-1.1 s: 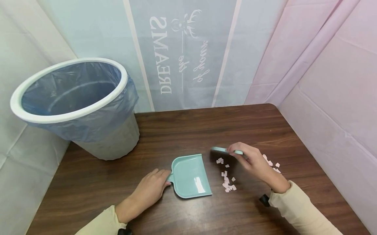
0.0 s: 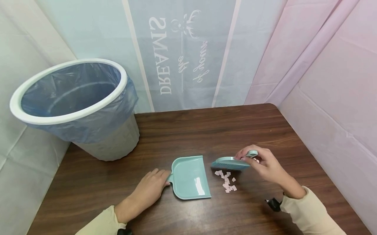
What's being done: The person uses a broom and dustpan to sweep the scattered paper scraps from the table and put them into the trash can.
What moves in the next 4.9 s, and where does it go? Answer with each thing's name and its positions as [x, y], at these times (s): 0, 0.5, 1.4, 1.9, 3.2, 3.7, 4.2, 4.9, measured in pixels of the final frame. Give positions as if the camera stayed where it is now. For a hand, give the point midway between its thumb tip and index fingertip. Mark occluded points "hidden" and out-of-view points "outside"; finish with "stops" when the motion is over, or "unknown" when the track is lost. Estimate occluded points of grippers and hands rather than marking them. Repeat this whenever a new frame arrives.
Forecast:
teal hand brush: [232, 163] [241, 181] [234, 170] [241, 159] [227, 166] [215, 176] stops
small pile of pink paper scraps: [227, 181] [224, 175] [223, 180] [224, 174] [221, 175] [207, 179] [197, 178] [196, 179]
right hand: [244, 160] [251, 169] [245, 159] [254, 148] [226, 161] [218, 163] [223, 161] [219, 161]

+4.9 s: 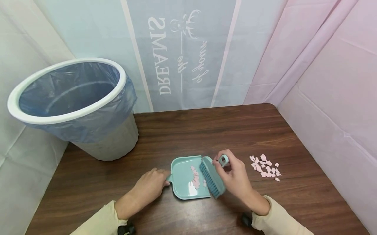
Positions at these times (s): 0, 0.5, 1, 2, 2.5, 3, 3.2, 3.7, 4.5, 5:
teal dustpan: [189, 178] [189, 177] [189, 178] [189, 179] [189, 178] [190, 178] [190, 177] [186, 172] [177, 169] [164, 150]
teal hand brush: [213, 176] [213, 174] [215, 172] [228, 166] [243, 166] [248, 166] stops
small pile of pink paper scraps: [196, 178] [196, 178] [196, 178] [196, 178] [196, 178] [196, 178] [197, 178] [194, 173] [186, 170] [175, 151]
left hand: [171, 184] [170, 184] [171, 184] [171, 185] [172, 183] [172, 182] [172, 181] [167, 178] [155, 170] [137, 154]
right hand: [219, 161] [223, 159] [224, 158] [231, 156] [250, 152] [257, 151] stops

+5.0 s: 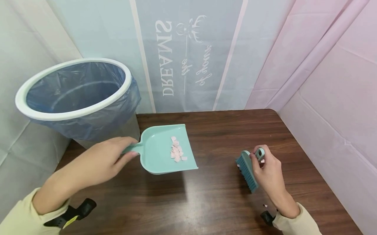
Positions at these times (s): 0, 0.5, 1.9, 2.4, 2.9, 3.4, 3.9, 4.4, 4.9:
teal dustpan: [166, 149] [155, 137] hidden hidden [61, 75] [58, 67] [69, 69] [83, 74] [109, 85]
small pile of pink paper scraps: [177, 150] [168, 138] hidden hidden hidden hidden hidden hidden hidden
left hand: [139, 152] [125, 139] unknown

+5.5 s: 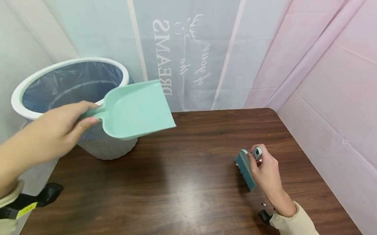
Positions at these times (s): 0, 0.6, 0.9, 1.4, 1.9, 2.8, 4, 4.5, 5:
teal dustpan: [136, 110] [156, 138] [167, 150] [176, 165] [184, 171] [189, 177] stops
teal hand brush: [246, 169] [245, 169] [245, 169] [245, 168] [245, 169] [245, 169] [245, 169] [248, 169] [262, 175]
left hand: [101, 116] [126, 143] [140, 154] [153, 169] [163, 176] [172, 178] stops
right hand: [254, 154] [254, 154] [254, 154] [253, 154] [253, 154] [253, 153] [254, 154] [256, 155] [274, 162]

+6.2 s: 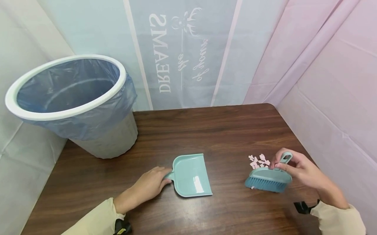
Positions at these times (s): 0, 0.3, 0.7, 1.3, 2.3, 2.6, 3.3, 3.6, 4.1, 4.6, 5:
teal hand brush: [269, 179] [270, 167] [279, 156] [286, 162] [257, 161] [252, 162] [241, 160] [237, 151] [230, 151] [238, 159] [251, 159]
large pile of pink paper scraps: [260, 163] [260, 163] [260, 163] [260, 163] [250, 167] [246, 167] [230, 167] [229, 167] [229, 168] [229, 174] [229, 174]
right hand: [282, 167] [285, 156] [297, 145] [296, 149] [264, 149] [257, 150] [254, 146] [247, 145] [239, 153] [250, 152] [262, 145]

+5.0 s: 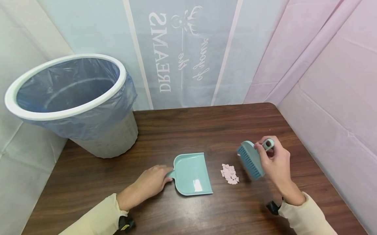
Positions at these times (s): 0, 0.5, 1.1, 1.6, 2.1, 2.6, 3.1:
teal hand brush: [252, 159] [250, 156] [235, 159] [221, 161] [210, 161] [207, 164] [202, 166]
large pile of pink paper scraps: [230, 174] [230, 174] [228, 173] [220, 173] [212, 173] [204, 173] [196, 175]
right hand: [263, 145] [252, 153] [235, 159] [220, 160] [207, 160] stops

